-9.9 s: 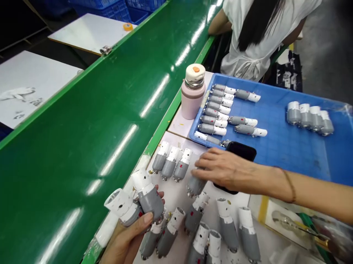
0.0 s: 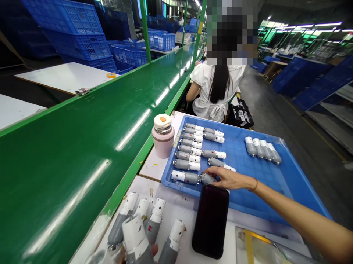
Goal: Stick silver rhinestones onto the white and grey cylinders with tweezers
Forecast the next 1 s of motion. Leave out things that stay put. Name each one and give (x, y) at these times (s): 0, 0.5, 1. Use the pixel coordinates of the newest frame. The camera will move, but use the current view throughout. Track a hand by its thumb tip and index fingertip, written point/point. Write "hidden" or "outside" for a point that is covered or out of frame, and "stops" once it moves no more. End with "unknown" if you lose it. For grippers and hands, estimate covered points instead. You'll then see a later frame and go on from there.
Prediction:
white and grey cylinder: (210, 178) (209, 178) (219, 170)
right hand: (208, 185)/(203, 176) (205, 183)/(202, 175) (220, 168)/(218, 164)

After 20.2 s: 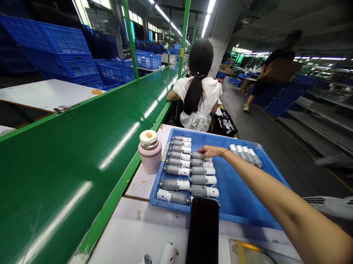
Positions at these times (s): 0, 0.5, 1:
right hand: (198, 159)/(198, 156) (210, 167)/(208, 163) (250, 188)/(247, 186)

